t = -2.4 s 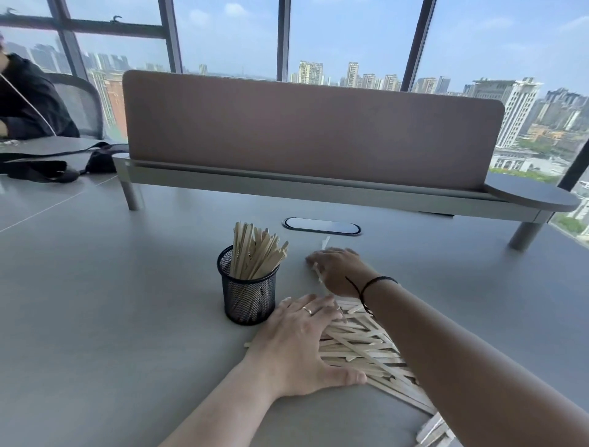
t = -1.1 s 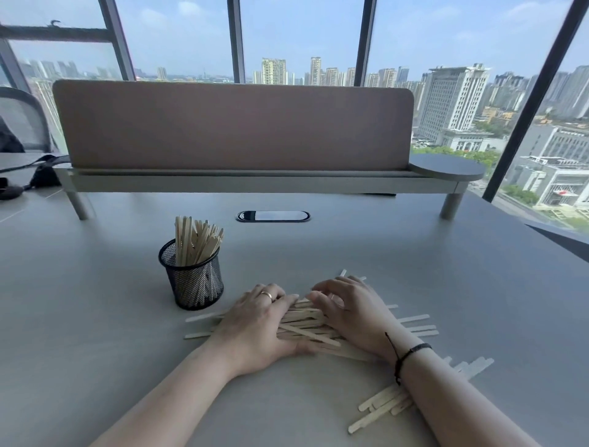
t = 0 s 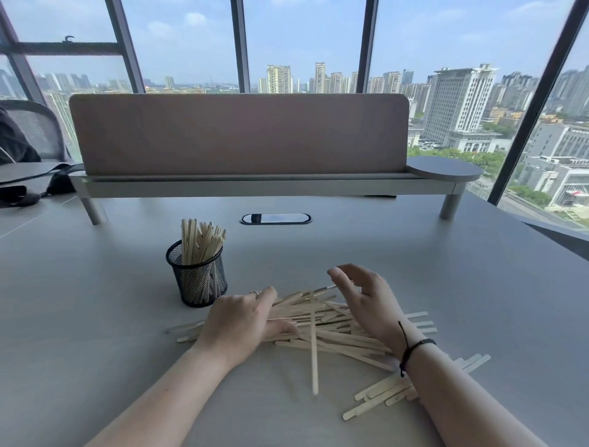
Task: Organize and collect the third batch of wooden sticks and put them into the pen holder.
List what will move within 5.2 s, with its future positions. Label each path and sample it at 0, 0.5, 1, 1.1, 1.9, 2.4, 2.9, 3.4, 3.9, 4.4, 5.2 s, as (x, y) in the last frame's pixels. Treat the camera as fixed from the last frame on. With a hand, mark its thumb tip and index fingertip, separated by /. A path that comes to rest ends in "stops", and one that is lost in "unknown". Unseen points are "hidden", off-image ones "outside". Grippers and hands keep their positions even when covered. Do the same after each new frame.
bundle of wooden sticks: (276, 306) (258, 295) (223, 240) (229, 242) (231, 286) (215, 282) (246, 296) (233, 291) (223, 293) (239, 295) (231, 301)
bundle of wooden sticks: (324, 330) (324, 330) (281, 325) (279, 321) (265, 322) (254, 324) (262, 326) (263, 324) (275, 299) (263, 250) (251, 309)
left hand: (301, 327)/(267, 310) (276, 294)/(262, 292) (248, 238)/(241, 277) (252, 238)/(244, 276) (260, 258)/(253, 266) (251, 257)/(231, 252) (274, 276)/(254, 302) (258, 267)/(228, 306) (247, 265)/(228, 305) (263, 273)/(241, 309) (254, 270)/(240, 313)
right hand: (331, 269)/(329, 280) (301, 354)/(300, 284) (285, 355)/(285, 295) (284, 352)/(284, 297) (267, 355)/(270, 308) (264, 341)/(273, 314) (259, 341)/(290, 317) (259, 339)/(291, 322) (277, 307)/(314, 303) (272, 239)/(275, 263) (260, 278)/(291, 302)

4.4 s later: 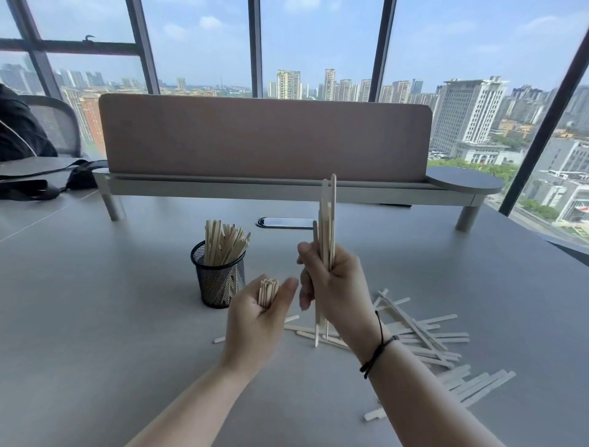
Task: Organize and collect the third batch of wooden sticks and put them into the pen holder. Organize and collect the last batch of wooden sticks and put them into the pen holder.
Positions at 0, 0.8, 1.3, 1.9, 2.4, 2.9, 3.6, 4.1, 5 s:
bundle of wooden sticks: (267, 299) (260, 305) (192, 222) (213, 250) hidden hidden hidden hidden hidden
bundle of wooden sticks: (325, 258) (318, 316) (271, 269) (221, 245) hidden hidden hidden hidden hidden
bundle of wooden sticks: hidden hidden hidden hidden hidden (380, 328) (381, 337) (359, 321) (332, 324)
left hand: (293, 278)/(267, 313) (284, 275)/(267, 317) (209, 174)/(194, 222) (208, 210)/(202, 213) (242, 228)/(231, 198) (234, 231)/(240, 226) (325, 358)/(301, 295) (339, 377)/(312, 290) (316, 351)/(293, 293)
right hand: (302, 245)/(304, 268) (289, 283)/(319, 308) (250, 226)/(276, 261) (213, 193)/(212, 198) (234, 240)/(240, 210) (357, 341)/(355, 312) (354, 360)/(354, 315) (314, 323)/(328, 290) (367, 289)/(379, 280)

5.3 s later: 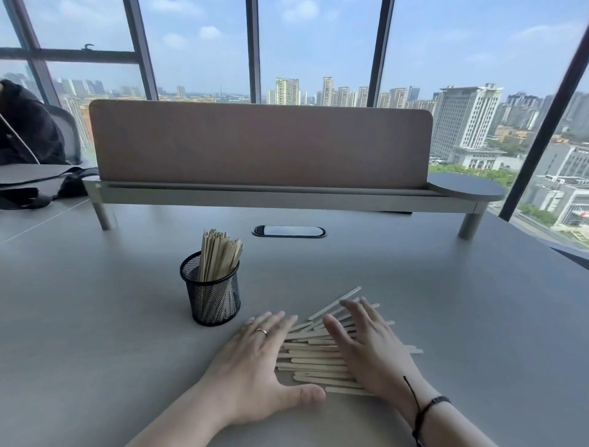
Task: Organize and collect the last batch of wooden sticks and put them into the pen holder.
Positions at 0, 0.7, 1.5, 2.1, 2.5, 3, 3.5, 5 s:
left hand: (322, 395)/(296, 306) (330, 391)/(310, 311) (329, 393)/(298, 309) (316, 395)/(275, 309) (322, 399)/(287, 312) (329, 395)/(302, 306) (312, 390)/(279, 312) (301, 350)/(289, 312)
right hand: (327, 317)/(339, 299) (331, 314)/(334, 294) (333, 313)/(332, 317) (324, 344)/(325, 307) (322, 351)/(334, 301) (319, 344)/(329, 298) (338, 326)/(338, 299) (328, 329)/(333, 299)

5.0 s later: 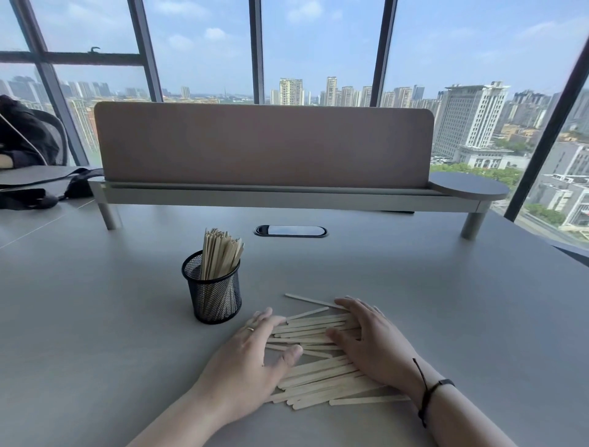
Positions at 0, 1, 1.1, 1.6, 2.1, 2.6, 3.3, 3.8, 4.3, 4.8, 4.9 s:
bundle of wooden sticks: (308, 336) (316, 338) (317, 338) (309, 340) (312, 338) (315, 337) (306, 342) (305, 342) (304, 334) (278, 309) (273, 309)
bundle of wooden sticks: hidden (325, 370) (326, 370) (321, 372) (318, 364) (319, 362) (310, 357) (316, 367) (320, 361) (309, 354) (303, 355)
left hand: (300, 347)/(289, 311) (342, 397)/(311, 305) (342, 399)/(311, 305) (336, 394)/(310, 304) (326, 378)/(302, 309) (328, 377)/(308, 314) (320, 358)/(315, 331) (324, 354)/(310, 340) (312, 341)/(301, 339) (293, 314)/(277, 318) (291, 309)/(276, 318)
right hand: (327, 328)/(333, 298) (362, 284)/(351, 285) (346, 293)/(342, 285) (318, 325)/(317, 313) (351, 301)/(349, 293) (343, 291)/(337, 300) (309, 326)/(310, 315) (309, 326)/(307, 315) (335, 300)/(328, 292) (289, 384)/(298, 316) (281, 386)/(289, 319)

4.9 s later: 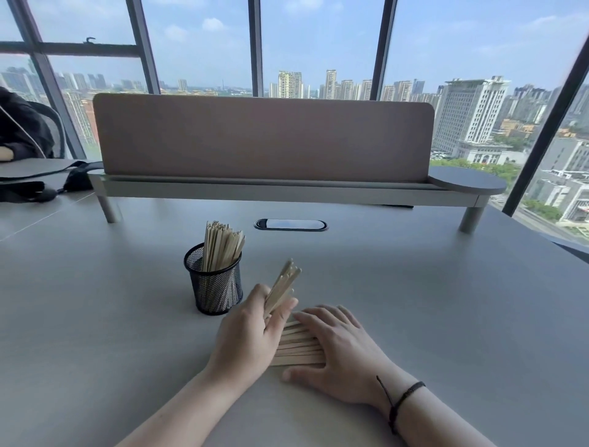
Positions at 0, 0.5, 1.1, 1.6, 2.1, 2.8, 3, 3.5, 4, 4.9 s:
bundle of wooden sticks: (274, 300) (235, 296) (232, 295) (232, 297) (236, 300) (294, 358) (290, 346) (277, 340) (260, 309) (235, 333)
bundle of wooden sticks: (304, 345) (298, 342) (304, 349) (299, 350) (305, 329) (358, 295) (362, 298) (361, 302) (355, 305) (342, 327)
left hand: (293, 300)/(277, 308) (254, 280)/(230, 317) (251, 281)/(226, 317) (252, 280)/(227, 315) (256, 284)/(239, 319) (308, 352)/(306, 349) (292, 344)/(303, 331) (274, 344)/(274, 341) (287, 303)/(255, 325) (268, 286)/(232, 322)
right hand: (283, 375)/(290, 310) (281, 356)/(286, 325) (284, 355)/(293, 331) (289, 352)/(292, 331) (295, 327)/(306, 328) (331, 266)/(359, 303) (339, 260)/(356, 304) (340, 262)/(349, 307) (334, 267)/(353, 307) (311, 284)/(350, 311)

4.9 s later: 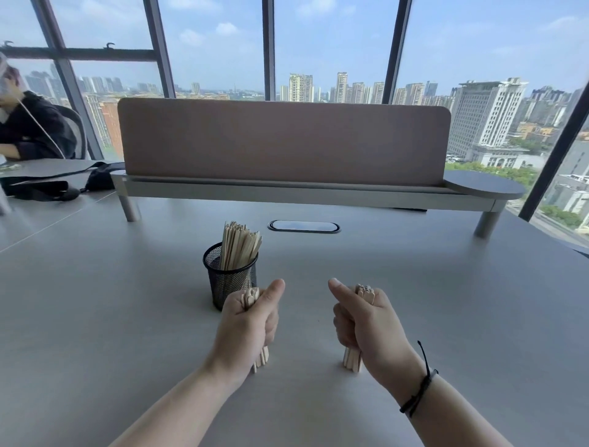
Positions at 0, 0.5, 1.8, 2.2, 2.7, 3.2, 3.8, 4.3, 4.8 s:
black mesh pen holder: (230, 277) (230, 277) (225, 285) (230, 288) (230, 287) (256, 287) (264, 273) (270, 243) (270, 227)
bundle of wooden sticks: (255, 330) (194, 222) hidden hidden hidden hidden hidden hidden hidden
bundle of wooden sticks: (358, 328) (291, 269) (223, 246) hidden hidden hidden hidden hidden hidden
left hand: (286, 285)/(251, 319) (187, 165)/(180, 214) (244, 280)/(220, 247) (248, 284)/(227, 254) (252, 286)/(225, 255) (267, 313)/(251, 263) (288, 290)/(255, 267) (285, 259)/(259, 242) (280, 240)/(260, 225)
right hand: (327, 284)/(367, 312) (269, 220)/(298, 252) (212, 243)/(220, 216) (204, 238)/(209, 232) (209, 244)/(212, 205) (259, 304)/(280, 281) (286, 282)/(284, 274) (281, 291)/(291, 266) (277, 288)/(286, 268)

